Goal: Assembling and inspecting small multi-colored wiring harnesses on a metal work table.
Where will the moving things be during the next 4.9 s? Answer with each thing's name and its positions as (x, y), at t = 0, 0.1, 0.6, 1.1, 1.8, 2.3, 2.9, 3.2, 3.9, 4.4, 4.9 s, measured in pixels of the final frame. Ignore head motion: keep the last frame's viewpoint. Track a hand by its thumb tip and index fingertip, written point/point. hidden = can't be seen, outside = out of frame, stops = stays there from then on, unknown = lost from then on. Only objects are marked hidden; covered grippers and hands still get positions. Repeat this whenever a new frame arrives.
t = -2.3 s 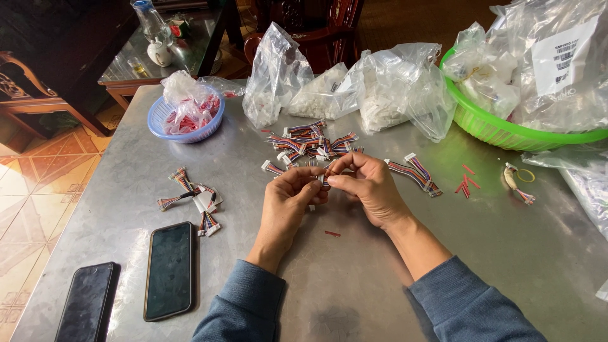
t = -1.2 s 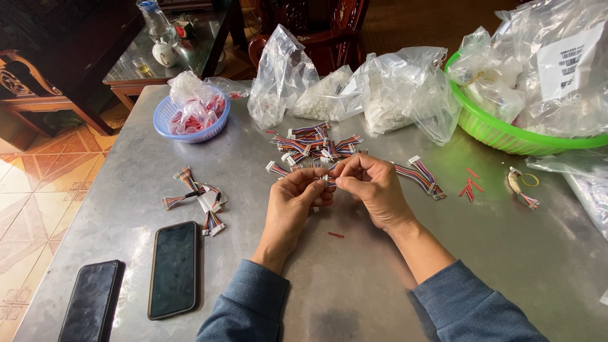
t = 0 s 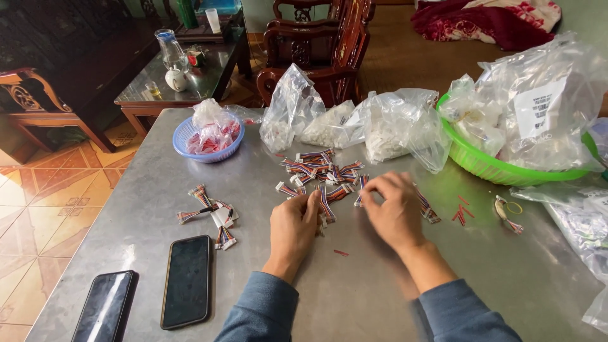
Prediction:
multi-colored wire harness with white connectors: (362, 195) (399, 204) stops
multi-colored wire harness with white connectors: (326, 205) (326, 205) (331, 197) (340, 190) (336, 187) (357, 187) (359, 184) (361, 183) (345, 189) (343, 192) (340, 194)
left hand: (316, 193)/(320, 217) (311, 188)/(316, 209) (309, 186)/(316, 205) (340, 207)/(334, 198) (330, 201)/(333, 199) (318, 223)/(325, 218) (330, 222)/(329, 213) (333, 213)/(333, 208) (326, 192)/(326, 187) (323, 192)/(327, 183) (323, 199)/(326, 186)
right hand: (365, 192)/(367, 194) (337, 201)/(340, 204) (341, 203)/(337, 199) (334, 194)/(337, 202) (335, 192)/(337, 199) (355, 178)/(354, 183) (350, 185)/(351, 187) (350, 187)/(351, 186) (339, 194)/(340, 191) (336, 201)/(338, 199) (334, 202)/(334, 198)

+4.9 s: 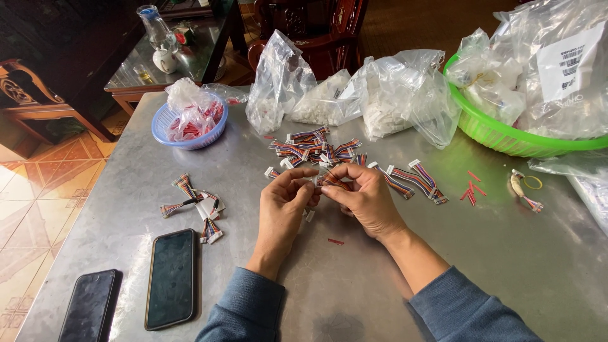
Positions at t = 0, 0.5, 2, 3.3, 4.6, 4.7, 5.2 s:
right hand: (324, 188)/(324, 183) (325, 186)/(328, 183) (323, 185)/(329, 184) (329, 186)/(336, 183) stops

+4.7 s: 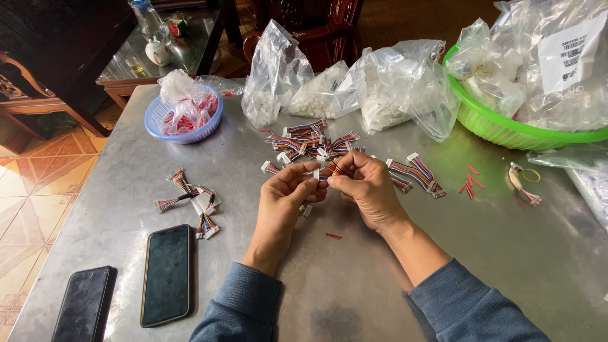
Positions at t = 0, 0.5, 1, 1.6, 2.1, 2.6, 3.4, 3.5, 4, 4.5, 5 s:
right hand: (329, 179)/(335, 176) (326, 179)/(334, 178) (320, 181)/(327, 177) (328, 179)/(334, 177) (326, 180)/(332, 177) (325, 182)/(330, 179) (324, 179)/(328, 176) (324, 181)/(327, 177) (319, 181)/(321, 177) (327, 176)/(334, 174) (325, 180)/(332, 177)

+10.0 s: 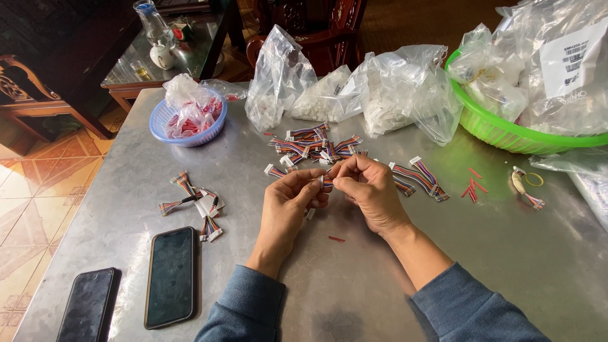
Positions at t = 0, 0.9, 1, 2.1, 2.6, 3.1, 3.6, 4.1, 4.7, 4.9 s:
multi-colored wire harness with white connectors: (327, 182) (325, 182) (324, 181) (358, 173) (372, 152) (400, 186) stops
multi-colored wire harness with white connectors: hidden hidden hidden (325, 176) (325, 176) (325, 181) (340, 170) (332, 165) (333, 170) (336, 176)
left hand: (319, 183)/(323, 172) (320, 184)/(325, 174) (317, 184)/(323, 174) (297, 169)/(310, 190) (309, 175)/(316, 193) (322, 186)/(322, 177) (315, 187)/(317, 179) (321, 189)/(323, 184) (327, 192)/(330, 193) (331, 199)/(333, 200)
right hand: (335, 182)/(338, 181) (331, 181)/(336, 180) (328, 182)/(333, 182) (345, 186)/(362, 176) (378, 169)/(381, 161) (328, 184)/(325, 175) (332, 170)/(335, 174) (337, 160)/(337, 173) (320, 180)/(324, 182) (330, 171)/(334, 174)

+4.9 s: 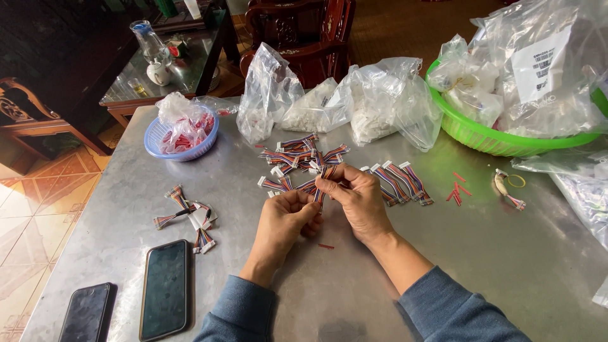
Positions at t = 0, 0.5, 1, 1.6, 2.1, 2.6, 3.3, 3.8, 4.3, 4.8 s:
multi-colored wire harness with white connectors: (321, 184) (316, 176) (324, 182) (335, 171) (322, 178) (322, 179) stops
left hand: (318, 206)/(321, 207) (314, 197)/(318, 199) (317, 195)/(322, 197) (314, 203)/(312, 197) (303, 186)/(303, 178) (305, 189)/(307, 184) (301, 191)/(304, 172) (302, 190)/(306, 178) (308, 189)/(309, 178) (305, 193)/(309, 175)
right hand: (316, 179)/(319, 182) (315, 172)/(318, 179) (318, 174)/(318, 176) (325, 177)/(329, 176) (315, 190)/(321, 186) (312, 191)/(318, 186) (311, 195)/(316, 190) (314, 195)/(316, 190) stops

